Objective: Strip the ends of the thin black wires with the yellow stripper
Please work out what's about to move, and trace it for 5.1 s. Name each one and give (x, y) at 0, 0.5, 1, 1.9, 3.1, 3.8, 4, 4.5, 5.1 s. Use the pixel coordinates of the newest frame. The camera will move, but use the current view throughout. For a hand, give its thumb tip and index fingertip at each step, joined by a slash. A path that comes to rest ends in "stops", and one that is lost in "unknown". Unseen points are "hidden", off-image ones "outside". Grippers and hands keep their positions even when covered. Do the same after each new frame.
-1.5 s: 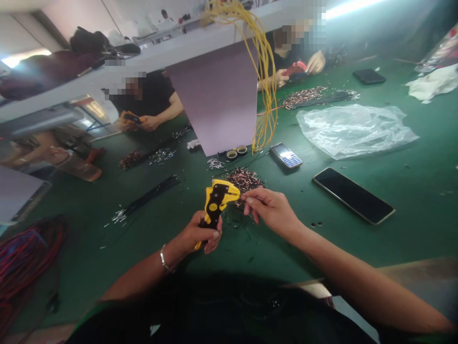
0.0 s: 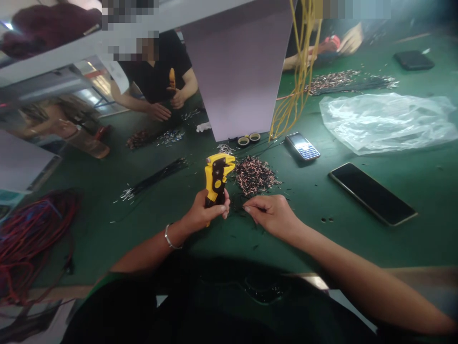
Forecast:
yellow and black wire stripper: (217, 180) (218, 176) (223, 185) (231, 193) (232, 198) (232, 199) (227, 193) (224, 184) (228, 189)
small bunch of thin black wires: (243, 206) (256, 191) (260, 192) (250, 200) (247, 204) (245, 203) (243, 198) (256, 179) (256, 183)
left hand: (229, 207)/(228, 200) (227, 206)/(227, 195) (225, 222)/(237, 203) (232, 229)/(243, 212) (239, 227)/(239, 224) (238, 221)/(232, 221) (237, 218)/(232, 214) (219, 221)/(235, 208) (216, 221)/(239, 215)
right hand: (249, 208)/(245, 215) (260, 191)/(256, 195) (266, 192)/(262, 199) (255, 205)/(251, 214) (249, 213)/(245, 218) (250, 208)/(245, 217) (252, 203)/(245, 209) (265, 184)/(257, 180) (262, 185)/(259, 185)

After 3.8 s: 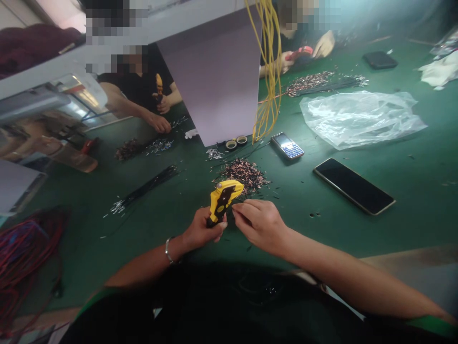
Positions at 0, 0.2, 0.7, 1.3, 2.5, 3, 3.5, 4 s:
yellow and black wire stripper: (221, 204) (216, 198) (210, 190) (215, 195) (215, 199) stops
small bunch of thin black wires: (233, 206) (231, 202) (242, 182) (242, 186) (241, 190) stops
left hand: (229, 225)/(223, 225) (227, 222)/(223, 219) (207, 227)/(224, 212) (205, 228)/(228, 219) (204, 238)/(227, 223) (206, 240)/(227, 225) (209, 239)/(225, 223) (210, 239)/(225, 225)
right hand: (237, 211)/(234, 220) (239, 206)/(233, 212) (250, 187)/(243, 183) (248, 188)/(246, 187) (245, 194)/(243, 196) stops

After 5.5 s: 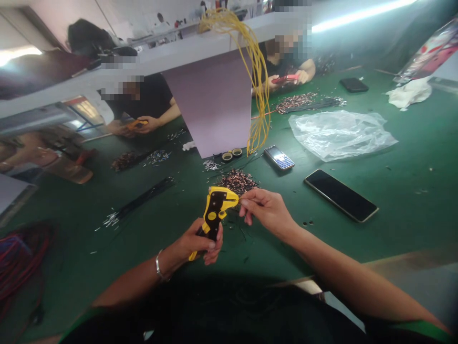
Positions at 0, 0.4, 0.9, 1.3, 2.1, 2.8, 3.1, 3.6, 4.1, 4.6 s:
yellow and black wire stripper: (213, 212) (216, 209) (213, 208) (215, 208) (214, 206) (221, 205) (219, 202) (214, 196) (206, 208) (212, 215)
left hand: (214, 248)/(218, 239) (211, 246)/(218, 236) (206, 247)/(220, 236) (203, 249)/(223, 234) (204, 247)/(224, 232) (221, 242)/(232, 227) unknown
right hand: (242, 202)/(242, 206) (242, 201)/(242, 206) (242, 202)/(242, 206) (242, 201)/(242, 205) (243, 199)/(244, 203) (250, 192)/(249, 193) (150, 253)/(143, 264) (236, 241)/(233, 252) (248, 203)/(245, 205) (246, 205)/(243, 207)

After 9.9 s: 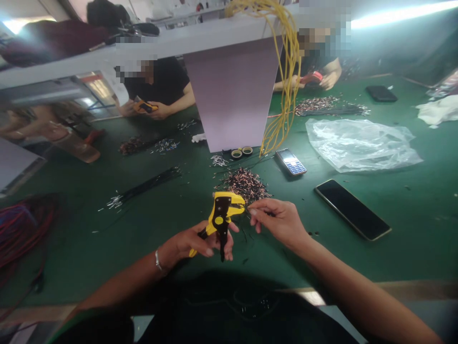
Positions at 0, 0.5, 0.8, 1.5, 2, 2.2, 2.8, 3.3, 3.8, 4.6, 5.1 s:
yellow and black wire stripper: (220, 216) (219, 217) (222, 219) (220, 218) (220, 217) (221, 218) (219, 219) (220, 219) (221, 216) (212, 193) (225, 191)
small bunch of thin black wires: (248, 208) (247, 209) (248, 209) (247, 209) (246, 209) (247, 209) (247, 208) (249, 208) (250, 205) (244, 216) (242, 220)
left hand: (211, 258)/(236, 232) (210, 258)/(235, 233) (211, 258)/(236, 233) (211, 258)/(236, 235) (212, 256)/(231, 240) (215, 256)/(231, 243) (219, 253)/(229, 244) (224, 250)/(228, 245) (225, 251)/(223, 245) (224, 223)/(222, 213) (235, 219)/(232, 210)
right hand: (251, 212)/(248, 214) (252, 213)/(249, 215) (251, 213)/(248, 215) (251, 213)/(248, 216) (252, 213)/(249, 216) (252, 213)/(249, 216) (253, 212)/(250, 215) (253, 211)/(250, 215) (252, 211)/(249, 214) (249, 219)/(245, 224) (247, 222)/(240, 228)

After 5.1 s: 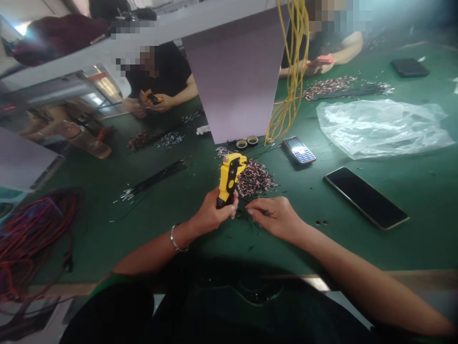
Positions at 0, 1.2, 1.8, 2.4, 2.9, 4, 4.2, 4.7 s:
yellow and black wire stripper: (228, 181) (225, 191) (222, 194) (226, 197) (222, 195) (222, 198) stops
small bunch of thin black wires: (246, 208) (254, 190) (253, 191) (248, 198) (237, 204) (232, 204) stops
left hand: (238, 207)/(236, 198) (215, 228)/(237, 209) (211, 231)/(237, 214) (222, 235)/(239, 210) (219, 236)/(235, 213) (224, 235)/(232, 223) (227, 232)/(230, 224) (232, 225)/(230, 224)
right hand: (251, 210)/(244, 216) (259, 192)/(251, 193) (260, 194)/(254, 196) (251, 200)/(252, 207) (237, 205)/(239, 214) (232, 202)/(236, 212) stops

